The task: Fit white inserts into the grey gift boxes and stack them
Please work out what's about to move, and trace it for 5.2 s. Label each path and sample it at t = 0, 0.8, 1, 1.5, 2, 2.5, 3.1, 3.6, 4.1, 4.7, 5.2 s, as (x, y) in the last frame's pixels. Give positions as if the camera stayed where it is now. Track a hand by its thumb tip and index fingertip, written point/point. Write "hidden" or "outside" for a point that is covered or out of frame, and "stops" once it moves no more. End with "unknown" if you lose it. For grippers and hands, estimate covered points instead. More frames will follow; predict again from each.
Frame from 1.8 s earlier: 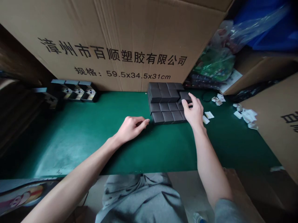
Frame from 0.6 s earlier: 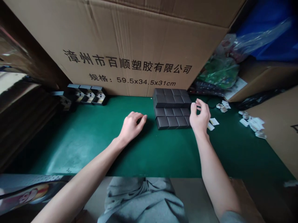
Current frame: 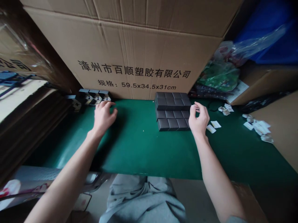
open grey hinged gift box: (75, 103) (75, 103) (76, 102) (100, 105) (113, 122) (143, 139) (141, 139) (139, 114) (138, 109) (143, 122) (145, 121)
open grey hinged gift box: (86, 97) (86, 97) (86, 97) (111, 99) (111, 104) stops
white satin lid insert: (211, 129) (211, 129) (211, 129) (211, 129) (211, 129) (211, 129) (211, 128) (211, 125) (209, 124) (145, 122) (149, 125)
left hand: (115, 108)/(116, 105) (101, 109)/(98, 103) (104, 109)/(102, 103) (124, 112)/(121, 105) (129, 136)/(128, 129) (140, 157)/(151, 152) (143, 133)/(142, 127) (138, 110)/(138, 110) (140, 104)/(137, 105) (146, 116)/(146, 119) unknown
right hand: (193, 106)/(193, 103) (190, 108)/(190, 103) (189, 108)/(190, 103) (191, 107)/(191, 102) (196, 107)/(201, 99) (208, 120)/(207, 113) (207, 129)/(209, 125) (209, 126)/(208, 124) (210, 125)/(209, 123) (152, 127)/(146, 121) (154, 127)/(148, 119)

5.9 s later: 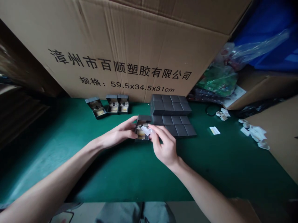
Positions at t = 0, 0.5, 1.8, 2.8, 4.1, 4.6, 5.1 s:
white satin lid insert: (146, 130) (143, 132) (141, 134) (139, 130) stops
left hand: (137, 135)/(148, 121) (141, 138)/(149, 120) (146, 133)/(150, 122) (141, 130)/(145, 120) (142, 132)/(145, 121) (143, 132)/(145, 120) (142, 134)/(147, 121)
right hand: (154, 133)/(147, 126) (151, 134)/(144, 130) (145, 136)/(138, 133) (143, 143)/(137, 140) (141, 142)/(137, 140) (145, 141)/(142, 140) (142, 144)/(138, 138)

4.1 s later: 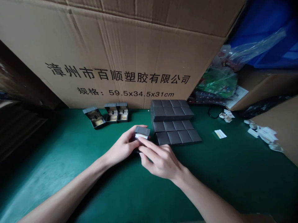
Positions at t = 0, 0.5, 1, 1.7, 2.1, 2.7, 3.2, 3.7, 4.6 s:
right hand: (143, 153)/(139, 151) (147, 151)/(143, 150) (144, 155)/(139, 149) (141, 157)/(140, 148) (143, 155)/(141, 148) (143, 155)/(142, 146) (142, 154)/(140, 143) (141, 155)/(139, 143) (144, 152)/(138, 139)

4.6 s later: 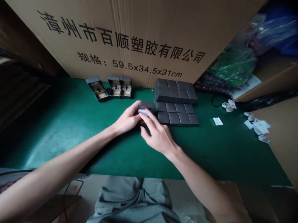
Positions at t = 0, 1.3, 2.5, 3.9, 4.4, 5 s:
open grey hinged gift box: (145, 112) (139, 111) (141, 108) (140, 106) (138, 106) (138, 104)
white satin lid insert: (143, 111) (139, 110) (142, 110) (141, 106) (139, 107) (139, 104)
left hand: (146, 115)/(147, 110) (145, 114)/(143, 104) (148, 113)/(147, 104) (143, 109)/(142, 108) (145, 110)/(143, 106) (144, 108)/(141, 105)
right hand: (143, 127)/(139, 115) (147, 129)/(139, 127) (146, 124)/(141, 121) (145, 127)/(138, 123) stops

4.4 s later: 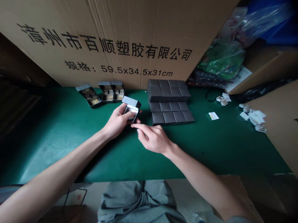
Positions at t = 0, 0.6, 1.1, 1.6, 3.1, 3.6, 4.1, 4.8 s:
left hand: (139, 112)/(136, 109) (137, 111)/(135, 108) (136, 111)/(135, 108) (136, 107)/(136, 108) (127, 101)/(132, 103) (119, 95)/(134, 99) (121, 94)/(133, 100) (121, 94)/(135, 100)

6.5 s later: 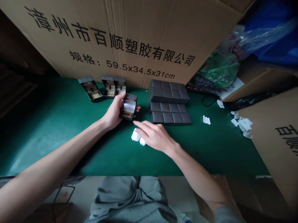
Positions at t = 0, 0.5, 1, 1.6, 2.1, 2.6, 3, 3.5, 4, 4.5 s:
open grey hinged gift box: (129, 107) (128, 106) (129, 106) (132, 107) (141, 111) (145, 112) (145, 111) (143, 110) (142, 108) (142, 110)
white satin lid insert: (129, 107) (128, 106) (129, 105) (131, 106) (140, 108) (142, 108) (143, 108) (144, 107) (142, 106) (142, 109)
white slotted cushion insert: (138, 136) (133, 134) (130, 136) (143, 121) (143, 116) (143, 117) (141, 116) (140, 114) (138, 113) (139, 116)
left hand: (125, 91)/(136, 101) (125, 91)/(135, 101) (125, 91)/(135, 99) (128, 95)/(135, 98) (137, 106)/(143, 97) (141, 109)/(146, 105) (141, 108)/(147, 111) (139, 106)/(144, 105) (138, 104)/(143, 105) (139, 106)/(142, 109)
right hand: (137, 130)/(132, 123) (129, 143)/(130, 137) (124, 149)/(131, 132) (144, 126)/(141, 119) (147, 121)/(142, 116) (146, 122)/(140, 117) (145, 123)/(141, 117) (149, 120)/(147, 114) (149, 117)/(147, 115) (146, 120)/(143, 119)

